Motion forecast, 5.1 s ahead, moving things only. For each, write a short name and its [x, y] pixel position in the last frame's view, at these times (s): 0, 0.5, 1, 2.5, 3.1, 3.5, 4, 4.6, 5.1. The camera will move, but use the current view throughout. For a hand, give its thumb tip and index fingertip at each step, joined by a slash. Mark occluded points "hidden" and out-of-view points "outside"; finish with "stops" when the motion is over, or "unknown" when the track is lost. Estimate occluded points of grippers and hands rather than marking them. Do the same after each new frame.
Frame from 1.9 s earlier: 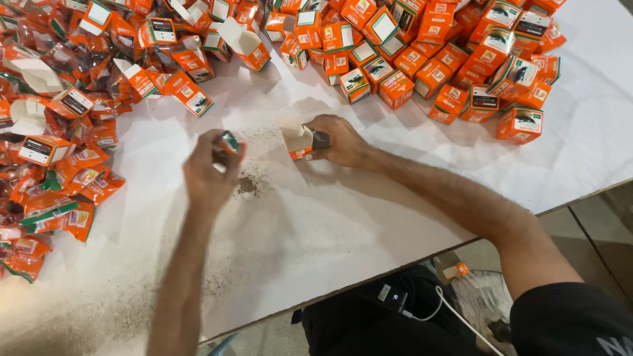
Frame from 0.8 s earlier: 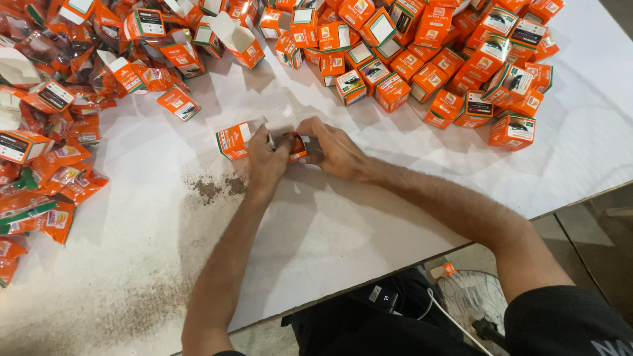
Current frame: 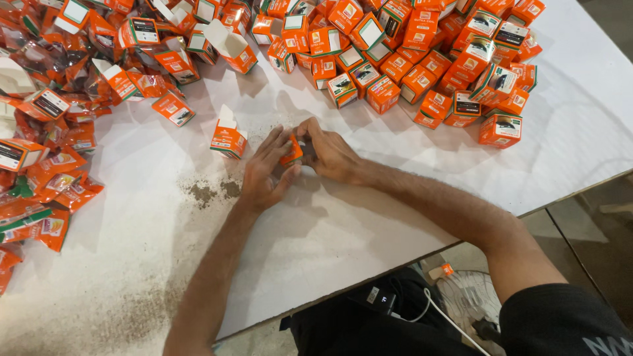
small orange carton: [292, 149] [286, 147] [367, 67] stops
small orange carton: [228, 139] [228, 139] [253, 127] [275, 136] [282, 142] [283, 150] [276, 151] [283, 152] [289, 152]
left hand: [296, 166]/[292, 145] [285, 167]/[289, 152] [259, 134]/[243, 116] [286, 151]/[276, 138] [281, 149]/[279, 139] [277, 150]/[274, 139] [267, 150]/[274, 144] [282, 164]/[282, 144] [285, 164]/[284, 158]
right hand: [298, 159]/[301, 132] [298, 162]/[296, 151] [286, 157]/[295, 102] [293, 168]/[285, 133] [290, 165]/[286, 130] [291, 166]/[287, 129] [294, 163]/[280, 142] [287, 165]/[292, 137] [294, 164]/[292, 137]

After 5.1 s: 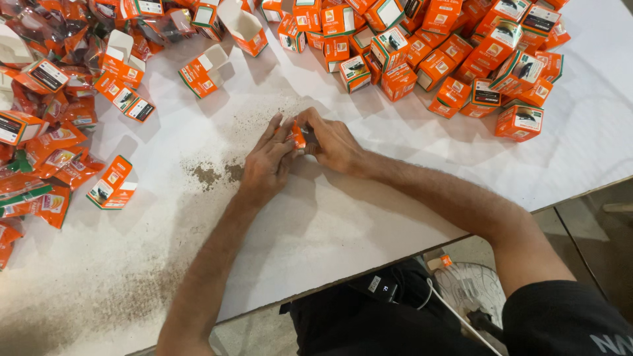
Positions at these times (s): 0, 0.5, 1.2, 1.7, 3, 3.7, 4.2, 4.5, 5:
small orange carton: [299, 137] [294, 138] [370, 33] stops
small orange carton: [246, 32] [246, 32] [246, 31] [296, 103] [297, 103] [302, 85] [311, 136] [314, 139] [304, 141]
orange plastic packet: hidden hidden hidden hidden hidden hidden [207, 82] [308, 139] [301, 143]
left hand: [293, 150]/[291, 143] [286, 156]/[293, 147] [252, 51]/[236, 7] [172, 45]/[155, 21] unknown
right hand: [302, 150]/[301, 121] [298, 150]/[297, 126] [302, 127]/[301, 81] [311, 127]/[307, 91] [312, 131]/[309, 94] [308, 113]/[310, 76] [320, 155]/[313, 120] stops

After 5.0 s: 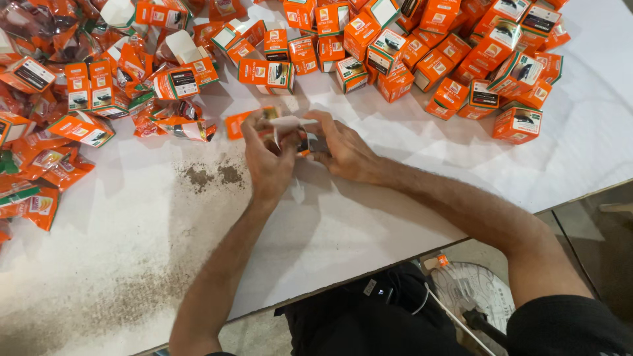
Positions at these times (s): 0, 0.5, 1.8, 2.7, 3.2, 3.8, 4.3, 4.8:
small orange carton: [295, 138] [288, 138] [295, 145] [297, 90] stops
small orange carton: [266, 74] [266, 74] [266, 74] [266, 74] [250, 81] [291, 153] [304, 158] [290, 157]
orange plastic packet: hidden hidden hidden [259, 160] [257, 157] [252, 152] [298, 159] [293, 157]
left hand: [292, 134]/[272, 118] [282, 135]/[281, 119] [294, 157]/[292, 144] [259, 152]/[252, 137] [261, 172]/[266, 138] [266, 158]/[237, 148] [292, 167]/[291, 149] [286, 144]/[287, 140]
right hand: [311, 156]/[306, 118] [319, 151]/[295, 126] [309, 153]/[295, 128] [299, 155]/[287, 114] [258, 113]/[243, 70] [301, 172]/[292, 136] [312, 171]/[300, 138] [309, 169]/[301, 138]

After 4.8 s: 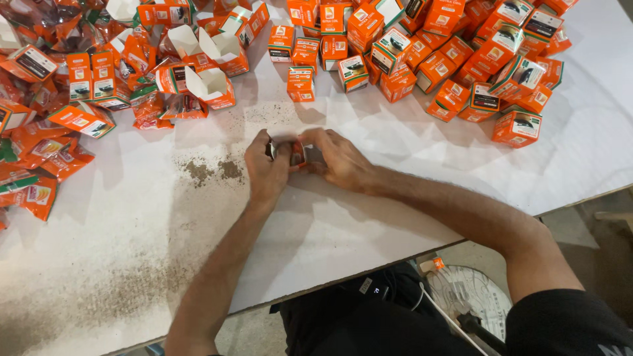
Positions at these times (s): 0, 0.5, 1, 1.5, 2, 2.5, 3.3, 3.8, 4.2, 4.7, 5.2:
small orange carton: [291, 153] [291, 154] [295, 153] [299, 113] [344, 45] stops
small orange carton: [213, 88] [213, 88] [213, 88] [213, 88] [293, 143] [292, 142] [296, 145] [291, 142] [292, 146] [289, 146] [294, 145]
orange plastic packet: [185, 106] [185, 106] [185, 106] [185, 106] [185, 106] [229, 132] [291, 143] [293, 144] hidden hidden hidden
left hand: [287, 140]/[289, 136] [288, 150]/[287, 142] [293, 161]/[291, 150] [271, 146]/[268, 128] [243, 142]/[248, 123] [236, 135]/[227, 127] [287, 145]/[273, 125] [286, 152]/[277, 128] [287, 136]/[279, 135] [284, 136]/[284, 134] [296, 155]/[293, 143]
right hand: [309, 167]/[302, 135] [311, 167]/[296, 148] [307, 164]/[300, 136] [310, 132]/[301, 117] [298, 156]/[292, 120] [300, 163]/[298, 127] [303, 162]/[297, 129] [306, 159]/[297, 126] [311, 158]/[295, 126] [308, 162]/[295, 140] [303, 159]/[305, 131]

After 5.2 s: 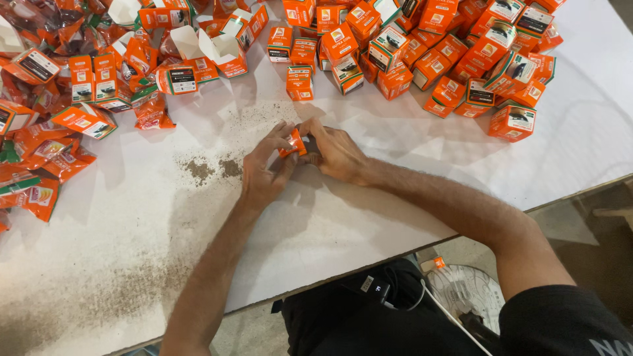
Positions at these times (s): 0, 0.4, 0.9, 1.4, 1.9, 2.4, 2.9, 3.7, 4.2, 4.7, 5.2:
small orange carton: [293, 144] [289, 142] outside outside hidden hidden hidden hidden hidden hidden hidden
small orange carton: [226, 55] [226, 55] [258, 62] [289, 140] [289, 138] [297, 142] [283, 144] [292, 142] [286, 139] [326, 93] [326, 93]
orange plastic packet: [153, 114] [153, 114] [153, 114] [141, 97] [247, 137] [286, 143] [281, 142] hidden hidden hidden hidden
small orange carton: [177, 80] [177, 80] [177, 80] [177, 80] [177, 80] [177, 80] [177, 80] [177, 80] [177, 80] [264, 109] [290, 133]
left hand: [294, 154]/[291, 142] [286, 155]/[290, 147] [264, 88]/[260, 75] [167, 101]/[152, 95] [253, 147]/[241, 145] [285, 145]/[281, 131] [282, 136]/[279, 132] [291, 156]/[289, 139] [287, 161]/[289, 151] [272, 131]/[261, 103] [231, 51]/[212, 36]
right hand: [301, 158]/[303, 131] [308, 159]/[296, 146] [304, 136]/[310, 82] [296, 157]/[290, 117] [296, 159]/[290, 125] [298, 162]/[291, 124] [308, 158]/[291, 132] [299, 153]/[303, 129] [300, 158]/[296, 149] [296, 142]/[300, 88] [300, 156]/[291, 118]

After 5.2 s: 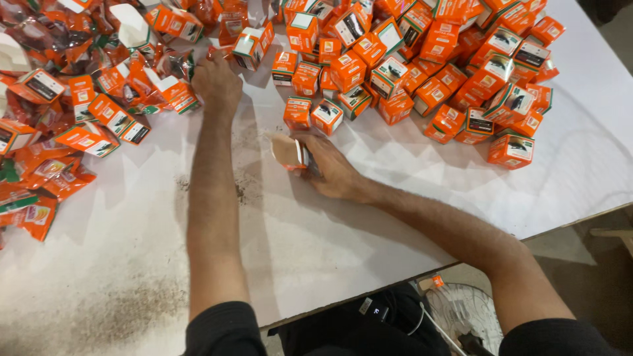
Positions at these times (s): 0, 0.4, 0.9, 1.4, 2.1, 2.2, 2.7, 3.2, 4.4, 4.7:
small orange carton: [298, 113] [298, 113] [298, 113] [298, 113] [298, 113] [298, 113] [298, 113] [298, 113] [296, 89] hidden
small orange carton: [291, 154] [289, 158] [296, 162] [285, 160] [293, 162] [291, 164] [297, 164] [290, 172] [315, 86] [324, 86]
orange plastic packet: [220, 54] [226, 127] [285, 157] [286, 157] hidden hidden hidden hidden hidden hidden
small orange carton: [253, 44] [253, 44] [253, 44] [253, 44] [253, 44] [253, 44] [253, 44] [253, 44] [280, 36] [308, 26]
left hand: [235, 70]/[216, 56] [236, 139]/[227, 130] [290, 167]/[286, 153] [282, 150]/[288, 138] [281, 159]/[285, 146] [287, 173]/[290, 153] [289, 172]/[288, 159] [281, 172]/[281, 165] [319, 109]/[286, 48] [343, 85]/[347, 56]
right hand: [300, 174]/[292, 138] [295, 177]/[289, 141] [298, 181]/[291, 147] [297, 175]/[293, 140] [300, 176]/[295, 152] [301, 176]/[301, 147] [299, 177]/[300, 147] [300, 185]/[291, 152] [322, 159]/[317, 122] [332, 144]/[334, 100]

